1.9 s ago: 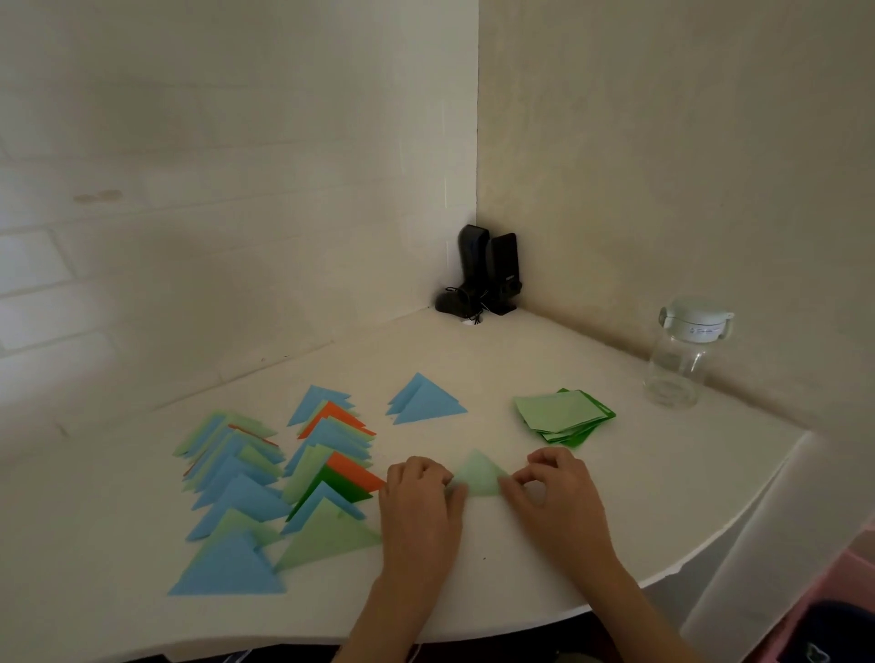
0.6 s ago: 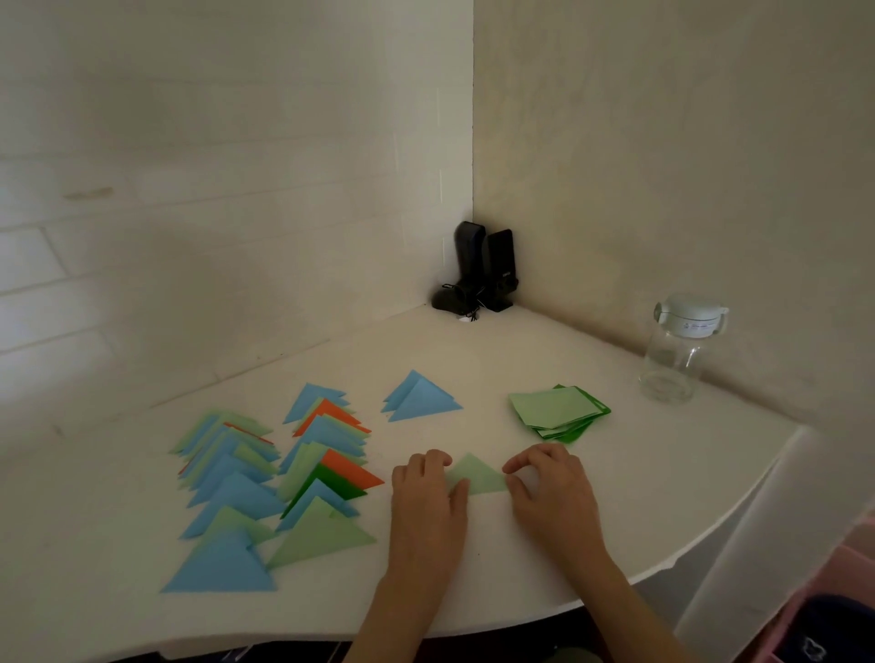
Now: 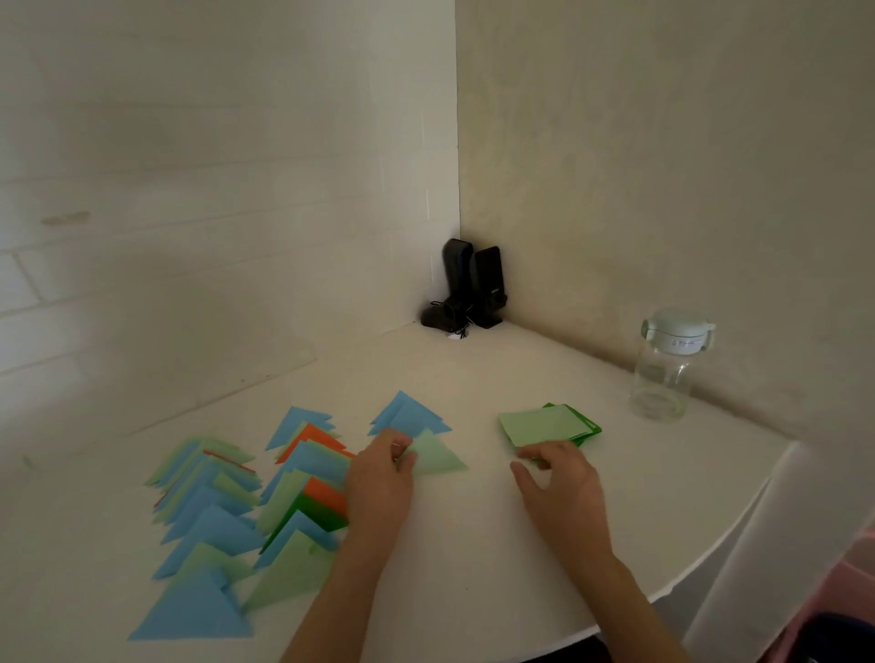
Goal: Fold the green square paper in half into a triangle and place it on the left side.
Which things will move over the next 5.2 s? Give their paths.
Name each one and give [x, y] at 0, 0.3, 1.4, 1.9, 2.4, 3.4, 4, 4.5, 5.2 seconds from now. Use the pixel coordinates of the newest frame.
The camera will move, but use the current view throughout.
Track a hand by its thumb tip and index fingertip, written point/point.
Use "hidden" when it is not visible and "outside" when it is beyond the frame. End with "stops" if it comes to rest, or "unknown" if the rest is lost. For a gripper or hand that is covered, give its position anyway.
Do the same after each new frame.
light green paper: [432, 455] [420, 430] stops
light green paper: [541, 425] [541, 422] [484, 481] [480, 497] [477, 493] [479, 499] [464, 506] stops
left hand: [410, 450]/[412, 447] [397, 422]/[397, 421] [465, 506]/[477, 500] [461, 519]/[452, 516] [464, 515]/[446, 519] [441, 540]/[464, 500] [452, 516]/[454, 507] [465, 512]/[444, 482] [432, 520]/[441, 509]
right hand: [513, 464]/[518, 453] [511, 444]/[523, 421] [461, 515]/[487, 508] [478, 529]/[493, 531] [465, 521]/[495, 529] [479, 516]/[488, 517] [487, 530]/[482, 527] [467, 521]/[491, 528] [486, 516]/[475, 492]

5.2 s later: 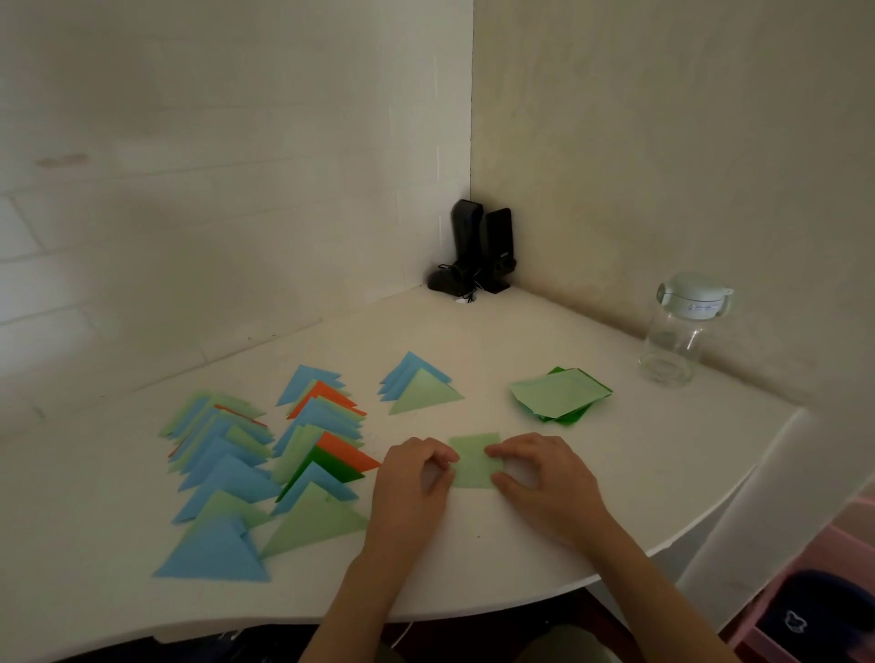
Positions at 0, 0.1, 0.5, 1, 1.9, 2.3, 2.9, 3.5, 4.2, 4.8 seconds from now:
light green paper: [474, 461] [478, 462] [493, 455] [468, 461] [468, 460] [465, 463] [468, 445] [432, 402] stops
light green paper: [559, 394] [559, 394] [559, 394] [559, 394] [559, 394] [559, 394] [559, 394] [554, 385] [499, 434] [494, 444]
left hand: [443, 475]/[453, 464] [451, 467]/[460, 473] [498, 486]/[483, 487] [442, 493]/[453, 476] [447, 458]/[443, 457] [427, 499]/[444, 465] [454, 445]/[451, 437] [416, 398]/[413, 390] [479, 462]/[482, 436] [482, 465]/[474, 470]
right hand: [496, 472]/[486, 449] [504, 464]/[484, 452] [521, 476]/[499, 465] [493, 466]/[498, 465] [489, 457]/[505, 444] [498, 454]/[502, 444] [497, 449]/[511, 452] [536, 411]/[539, 402] [497, 452]/[499, 454] [487, 471]/[495, 478]

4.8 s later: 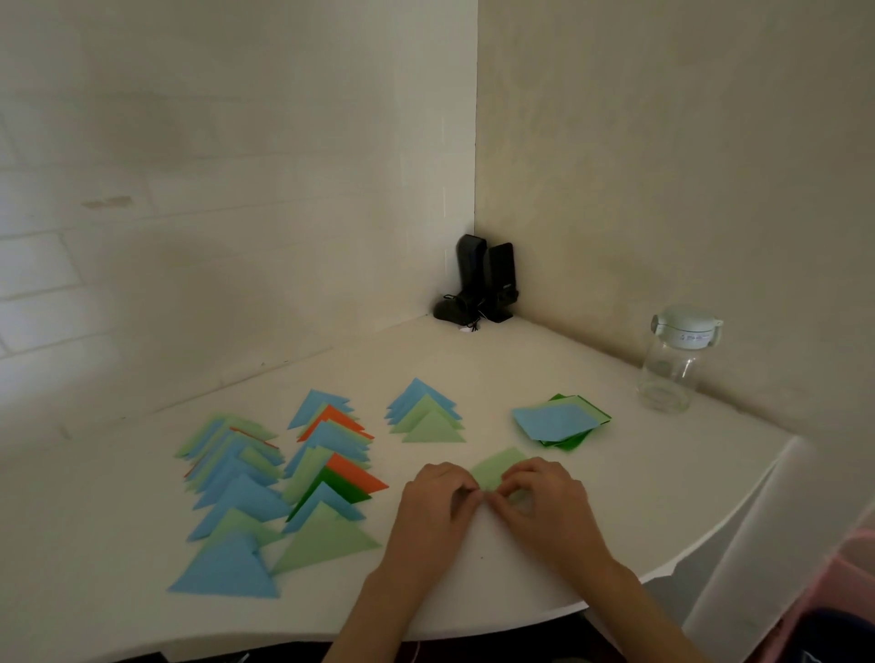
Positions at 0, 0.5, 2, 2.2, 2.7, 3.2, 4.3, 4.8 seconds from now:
light green paper: [496, 468] [498, 466] [484, 473] [482, 474] [483, 473] [482, 479] [463, 489] [458, 485]
left hand: [484, 488]/[477, 493] [482, 491]/[476, 486] [469, 486]/[466, 479] [468, 489]/[464, 471] [479, 486]/[462, 463] [451, 488]/[460, 471] [445, 500]/[439, 498] [467, 484]/[438, 485]
right hand: [489, 494]/[497, 501] [487, 493]/[503, 490] [498, 487]/[502, 495] [487, 496]/[495, 499] [480, 489]/[502, 498] [499, 492]/[495, 467] [484, 487]/[495, 491] [477, 486]/[495, 490]

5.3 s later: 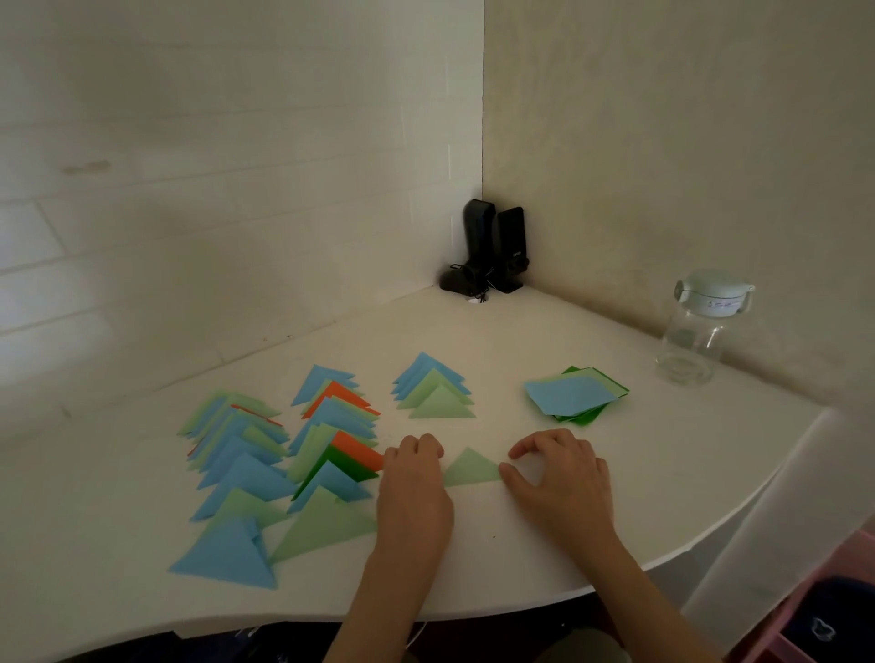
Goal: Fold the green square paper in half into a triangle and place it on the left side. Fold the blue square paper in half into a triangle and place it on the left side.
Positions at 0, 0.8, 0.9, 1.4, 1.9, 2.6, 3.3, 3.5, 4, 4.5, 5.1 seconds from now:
light green paper: [470, 469] [455, 425] [452, 420] [448, 410] stops
blue paper: [570, 396] [570, 396] [570, 396] [563, 388] [521, 431] [510, 445] [508, 449] [505, 448] [499, 458] [496, 449] [499, 451]
left hand: [426, 474]/[441, 450] [430, 421]/[434, 418] [427, 412]/[432, 411] [426, 410]/[425, 397] [492, 480]/[491, 437] [492, 464]/[484, 466] [470, 469]/[480, 456] [462, 464]/[481, 453] [469, 480]/[490, 456] [482, 465]/[474, 467] [494, 461]/[466, 471]
right hand: [504, 459]/[513, 451] [539, 436]/[549, 420] [550, 423]/[561, 403] [554, 402]/[553, 402] [520, 446]/[523, 444] [506, 474]/[517, 479] [520, 473]/[517, 461] [506, 467]/[514, 465] [516, 460]/[515, 466] [510, 482]/[514, 475] [502, 470]/[521, 479]

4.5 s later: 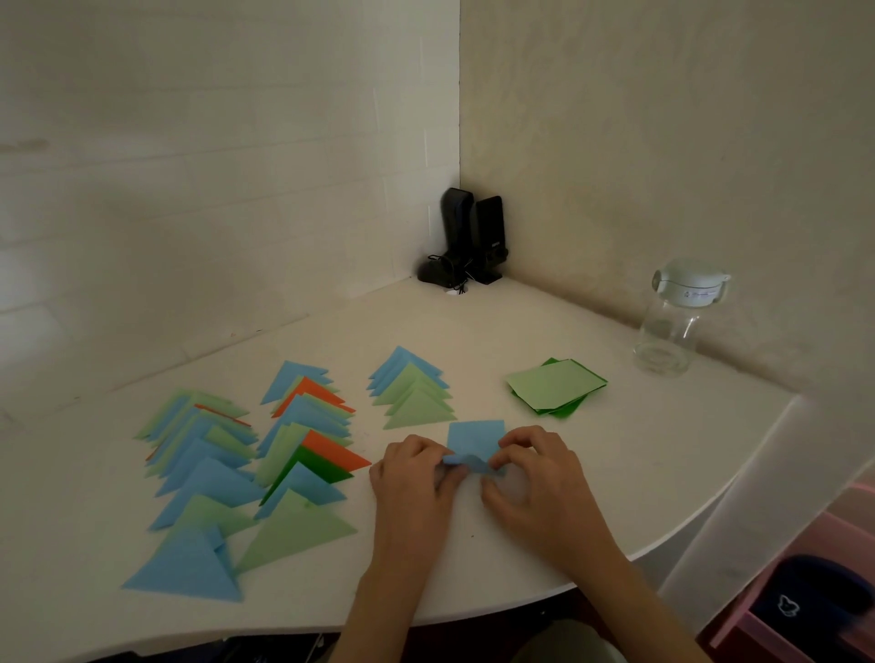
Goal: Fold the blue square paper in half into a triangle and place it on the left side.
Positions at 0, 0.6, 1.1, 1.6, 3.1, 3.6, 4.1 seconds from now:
blue paper: [474, 446] [477, 447] [477, 451] [483, 446] [468, 465] [441, 442] [423, 416]
left hand: [460, 461]/[452, 463] [473, 458]/[444, 468] [437, 452]/[436, 440] [515, 479]/[491, 468] [443, 458]/[448, 441] [423, 435]/[427, 424] [410, 416]/[411, 398]
right hand: [489, 479]/[493, 471] [482, 466]/[500, 475] [501, 469]/[496, 449] [522, 463]/[489, 451] [494, 472]/[506, 464] [522, 433]/[529, 419] [540, 392]/[535, 397]

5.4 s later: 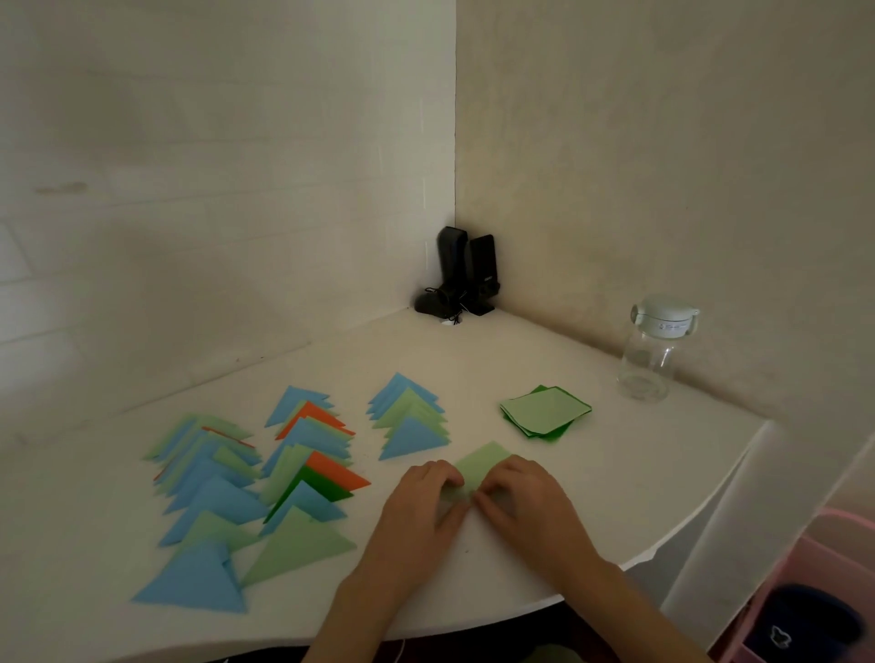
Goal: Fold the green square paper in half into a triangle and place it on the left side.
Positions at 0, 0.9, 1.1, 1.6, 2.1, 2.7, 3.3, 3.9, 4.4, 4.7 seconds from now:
light green paper: [479, 465] [476, 472] [469, 472] [462, 488] [455, 472] [460, 470] [458, 479] [476, 485] [476, 488] [467, 479]
left hand: [469, 495]/[464, 484] [447, 489]/[455, 475] [430, 496]/[452, 469] [448, 498]/[457, 494] [447, 489]/[441, 493] [461, 487]/[428, 495] [439, 492]/[429, 487] [492, 542]/[467, 512] [484, 510]/[470, 506] [460, 493]/[459, 496]
right hand: [474, 492]/[481, 500] [484, 498]/[479, 478] [467, 493]/[472, 485] [474, 490]/[478, 499] [487, 495]/[476, 495] [470, 487]/[484, 500] [485, 490]/[476, 478] [486, 478]/[471, 472] [492, 487]/[474, 477] [479, 478]/[481, 467]

